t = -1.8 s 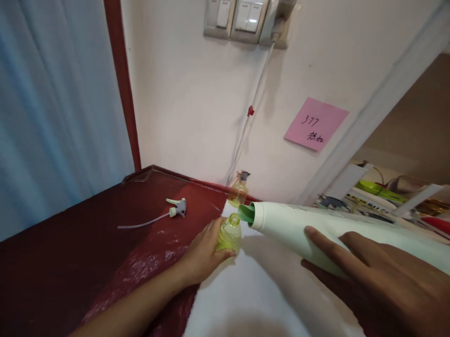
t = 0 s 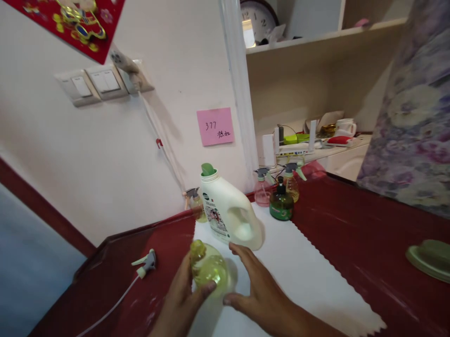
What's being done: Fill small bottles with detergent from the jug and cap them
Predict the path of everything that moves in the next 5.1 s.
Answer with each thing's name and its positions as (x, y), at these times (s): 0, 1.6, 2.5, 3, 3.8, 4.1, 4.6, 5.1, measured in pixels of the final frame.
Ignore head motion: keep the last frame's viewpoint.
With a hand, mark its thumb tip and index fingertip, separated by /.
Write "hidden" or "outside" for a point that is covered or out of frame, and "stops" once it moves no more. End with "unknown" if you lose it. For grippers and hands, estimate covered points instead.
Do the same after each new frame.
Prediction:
ribbed yellow-green bottle: (209, 270) (224, 305) (224, 303) (225, 304) (227, 306) (222, 307) (211, 314) (210, 317)
gray and green spray head: (147, 263) hidden (201, 268) (204, 268) (208, 270) (213, 270) (210, 273) (210, 276)
right hand: (229, 300)/(229, 246) outside/(219, 275) outside/(218, 275) outside/(219, 275) outside/(218, 276) (228, 300)/(231, 246) (213, 276)/(217, 278) (217, 277)/(221, 282)

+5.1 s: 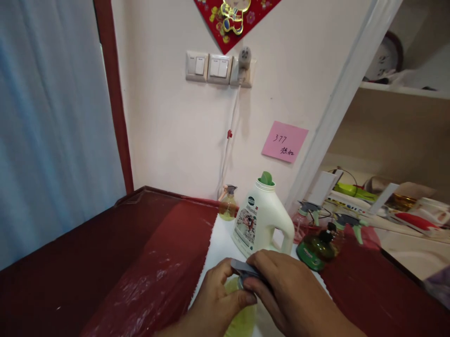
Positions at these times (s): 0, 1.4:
right hand: (252, 277)/(256, 285) (251, 275)/(251, 277)

